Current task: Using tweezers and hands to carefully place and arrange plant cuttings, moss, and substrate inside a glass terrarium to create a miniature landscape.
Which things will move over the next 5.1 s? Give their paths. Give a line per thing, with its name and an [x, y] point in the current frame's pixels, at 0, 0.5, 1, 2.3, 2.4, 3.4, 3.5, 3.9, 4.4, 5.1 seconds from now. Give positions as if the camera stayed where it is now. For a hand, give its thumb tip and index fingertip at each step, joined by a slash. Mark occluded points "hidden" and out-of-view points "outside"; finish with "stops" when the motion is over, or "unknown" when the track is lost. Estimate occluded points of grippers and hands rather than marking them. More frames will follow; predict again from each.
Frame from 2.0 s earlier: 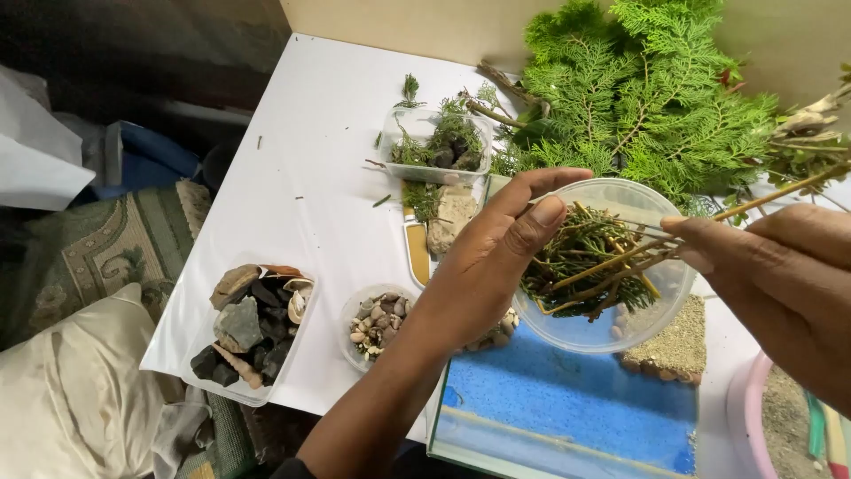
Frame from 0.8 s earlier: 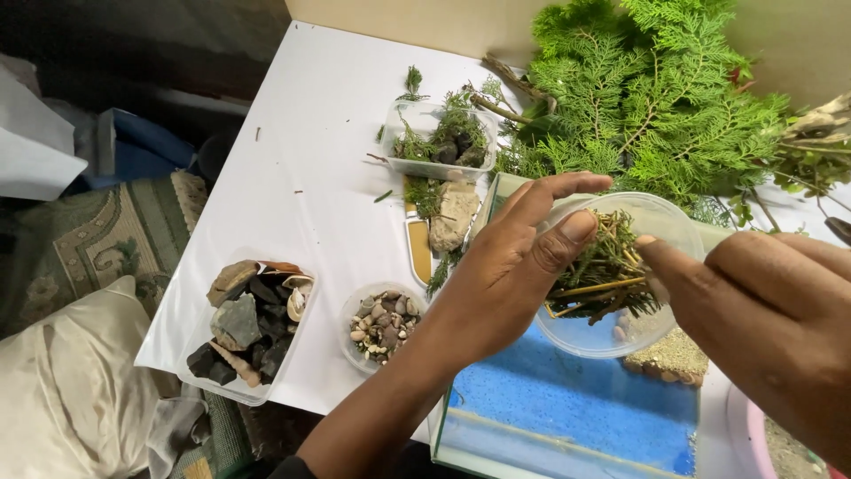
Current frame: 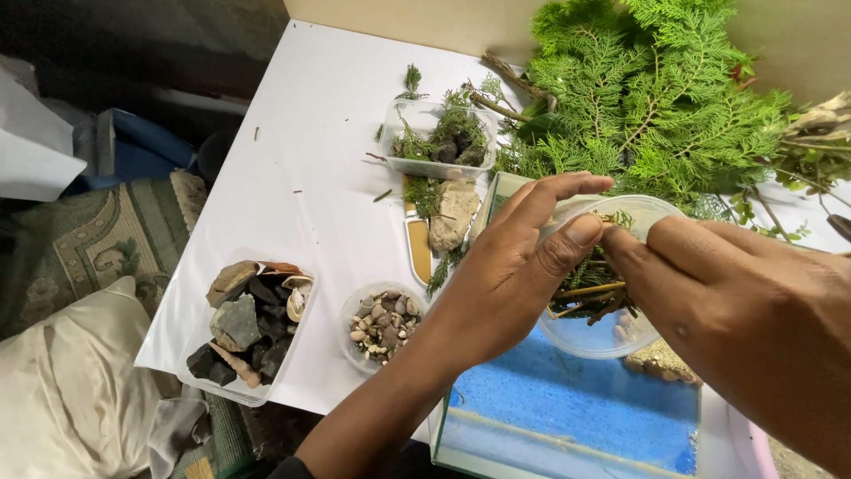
round clear tub of twigs and cuttings: [605, 275] [612, 275] [605, 273] [607, 273] [607, 273] [613, 272] stops
metal tweezers: [637, 268] [636, 271] hidden [617, 252] [617, 252] [640, 270] [640, 267] [643, 257] [646, 242] [653, 235]
left hand: [587, 222]/[612, 185] [590, 222]/[615, 185] [585, 221]/[610, 184] [581, 222]/[610, 184] [580, 222]/[610, 186] [586, 220]/[612, 182] [587, 220]/[613, 184] [584, 221]/[612, 182] [589, 211]/[615, 180] [573, 205]/[606, 177]
right hand: [636, 240]/[642, 264] [671, 298]/[654, 262] [626, 279]/[621, 269] [652, 264]/[638, 237] [646, 259]/[634, 238] [673, 294]/[649, 251] [667, 290]/[648, 254] [688, 295]/[648, 240] [692, 274]/[658, 221] [718, 269]/[668, 220]

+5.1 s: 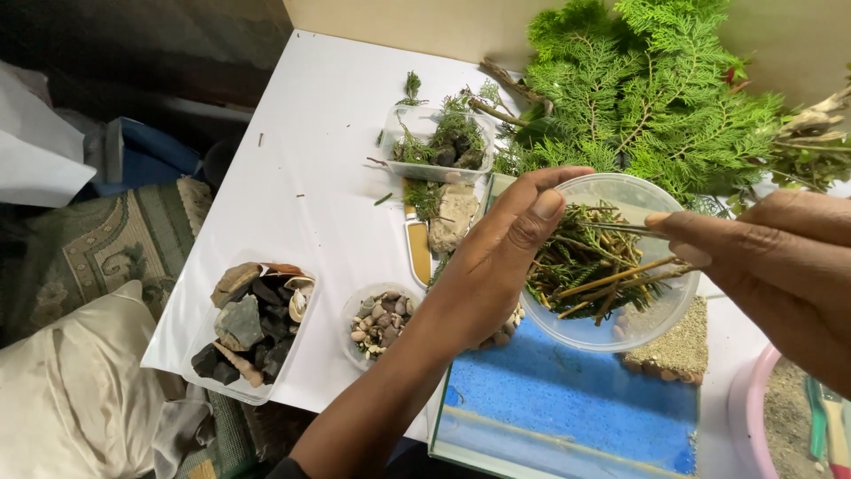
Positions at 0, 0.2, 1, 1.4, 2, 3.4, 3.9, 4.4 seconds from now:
round clear tub of twigs and cuttings: [602, 262] [603, 264] [599, 269] [603, 256] [389, 196] [411, 241] stops
metal tweezers: [638, 230] [632, 235] hidden hidden [804, 270] [741, 280] [707, 349] [710, 345]
short brown twig: hidden hidden hidden hidden hidden [693, 272] [670, 319] [668, 313]
left hand: [555, 199]/[591, 174] [559, 203]/[595, 176] [565, 207]/[600, 179] [547, 194]/[582, 162] [326, 181]/[348, 162] [357, 217]/[341, 186] [660, 308]/[655, 293] [687, 321]/[663, 319]
right hand: [701, 262]/[653, 216] [666, 261]/[638, 216] [639, 254]/[597, 229] unknown

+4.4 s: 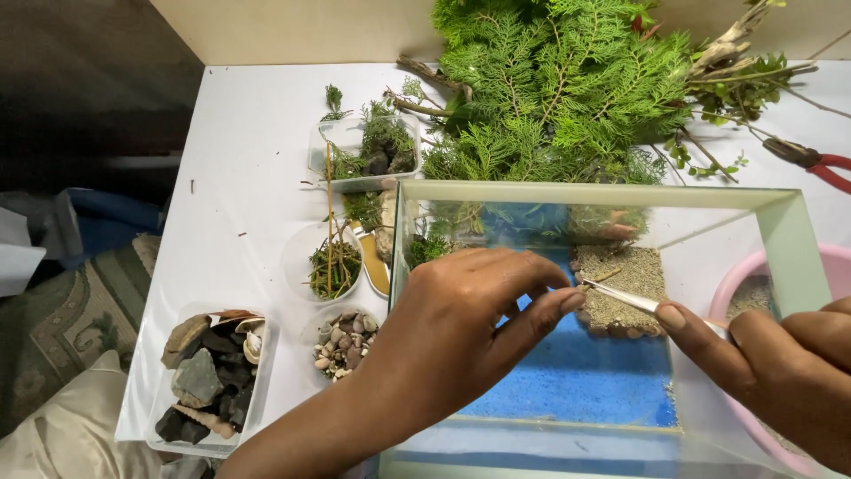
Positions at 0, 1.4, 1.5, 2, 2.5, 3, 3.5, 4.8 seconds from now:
metal tweezers: [644, 303] [685, 266] [685, 268] [673, 275] [662, 276] [650, 282] [657, 272] hidden
short brown twig: [600, 279] [596, 262] [597, 266] [595, 276] [587, 276] [581, 283] [612, 268] hidden
left hand: [574, 299]/[561, 299] [560, 292]/[570, 281] [564, 294]/[573, 287] [571, 299]/[578, 295] [568, 298]/[569, 293] [566, 308]/[565, 294] [555, 305]/[558, 282] [558, 310]/[559, 289]
right hand: [763, 318]/[661, 296] [740, 284]/[709, 243] [738, 285]/[704, 244] [735, 288]/[698, 255] [707, 289]/[685, 261] [691, 299]/[672, 263] [706, 298]/[705, 285] unknown

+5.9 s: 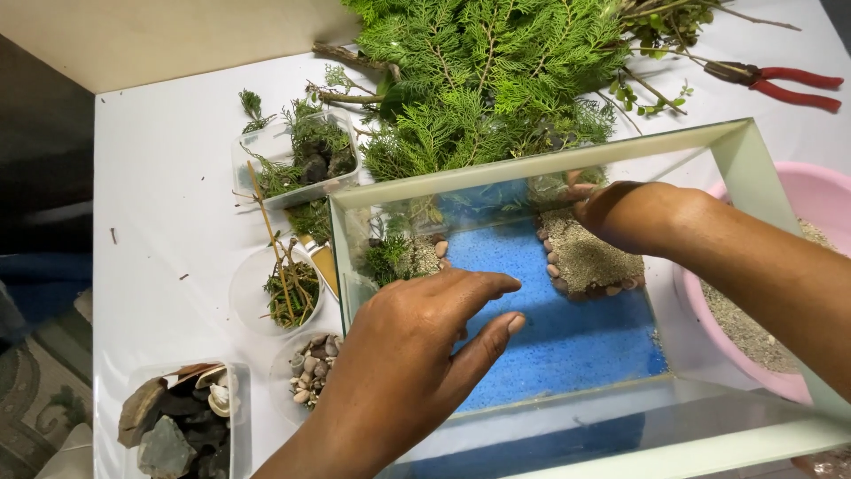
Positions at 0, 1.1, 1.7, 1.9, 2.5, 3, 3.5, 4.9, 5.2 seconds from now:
left hand: [518, 320]/[518, 290] [519, 323]/[518, 290] [520, 325]/[520, 292] [521, 325]/[519, 292] [519, 325]/[518, 292] [519, 328]/[521, 292] [518, 327]/[521, 290] [308, 272]/[311, 242] [274, 293]/[258, 266]

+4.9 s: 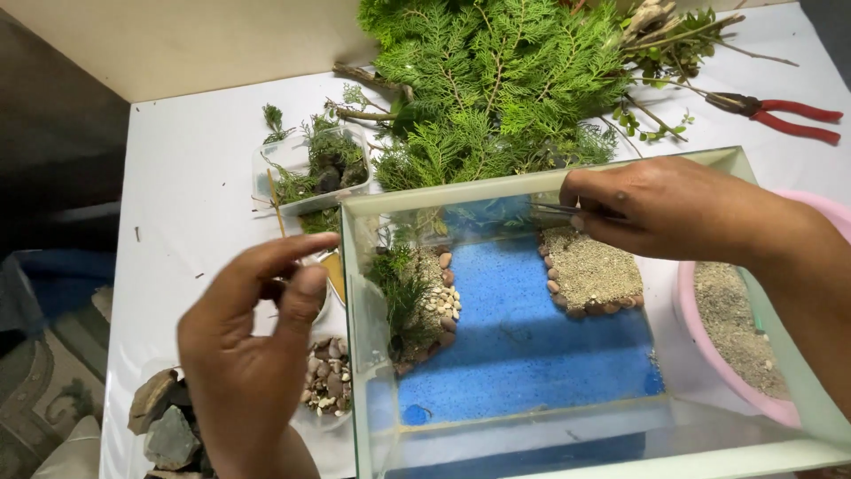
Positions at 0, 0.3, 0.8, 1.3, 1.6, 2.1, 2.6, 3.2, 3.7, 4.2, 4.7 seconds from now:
round clear tub of twigs and cuttings: [295, 293] [295, 293] [273, 302] [281, 296] [280, 294] [232, 264] [167, 275] [482, 273] [510, 293] [496, 283] [491, 287]
metal tweezers: [561, 209] [561, 210] [566, 199] [562, 197] [559, 199] [557, 204] [557, 196] [631, 167] [635, 235] [535, 244] [556, 275]
left hand: [316, 268]/[320, 241] [283, 291]/[270, 267] [286, 312]/[283, 284] [257, 298]/[251, 293] [256, 289]/[252, 304] [212, 287]/[209, 263] [144, 288]/[173, 220] [451, 274]/[448, 184] [500, 329]/[479, 204] [494, 320]/[477, 206] [482, 308]/[473, 206]
right hand: [582, 227]/[584, 215] [575, 225]/[570, 208] [582, 214]/[574, 194] [583, 210]/[574, 199] [585, 212]/[573, 201] [585, 216]/[572, 196] [582, 209]/[564, 186] [648, 195]/[634, 144] [662, 258]/[629, 218] [597, 268]/[550, 225] [607, 290]/[577, 267]

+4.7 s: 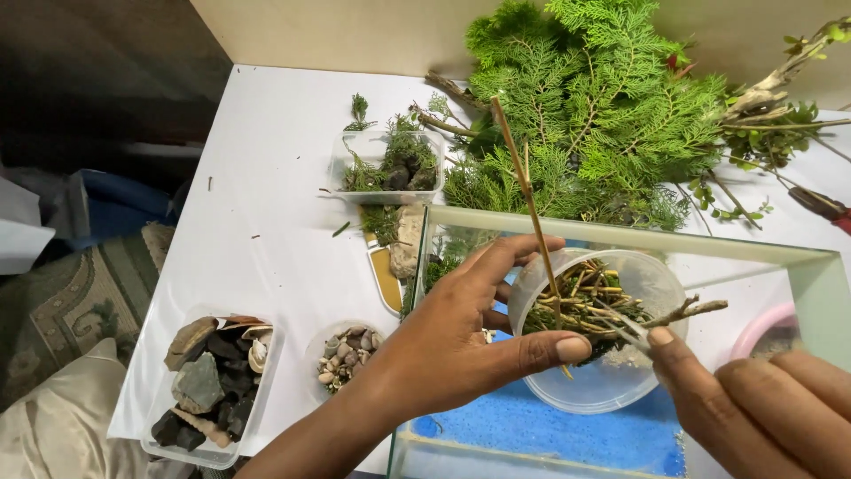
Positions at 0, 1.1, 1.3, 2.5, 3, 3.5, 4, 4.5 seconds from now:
round clear tub of twigs and cuttings: [596, 329] [597, 330] [596, 330] [492, 292] [335, 260] [318, 250] [341, 275] [343, 282]
metal tweezers: [630, 330] [648, 309] [656, 299] hidden hidden [759, 232] [714, 244] [699, 250]
thin pale twig: hidden hidden hidden hidden hidden [662, 225] [624, 238] [608, 247]
left hand: [577, 346]/[563, 243] [577, 347]/[563, 246] [578, 345]/[563, 248] [429, 311]/[438, 206] [271, 275]/[299, 212] [285, 244]/[294, 229] [319, 266]/[289, 235] [316, 256]/[282, 212]
right hand: [682, 359]/[656, 328] [677, 365]/[664, 307] [685, 333]/[669, 296] unknown

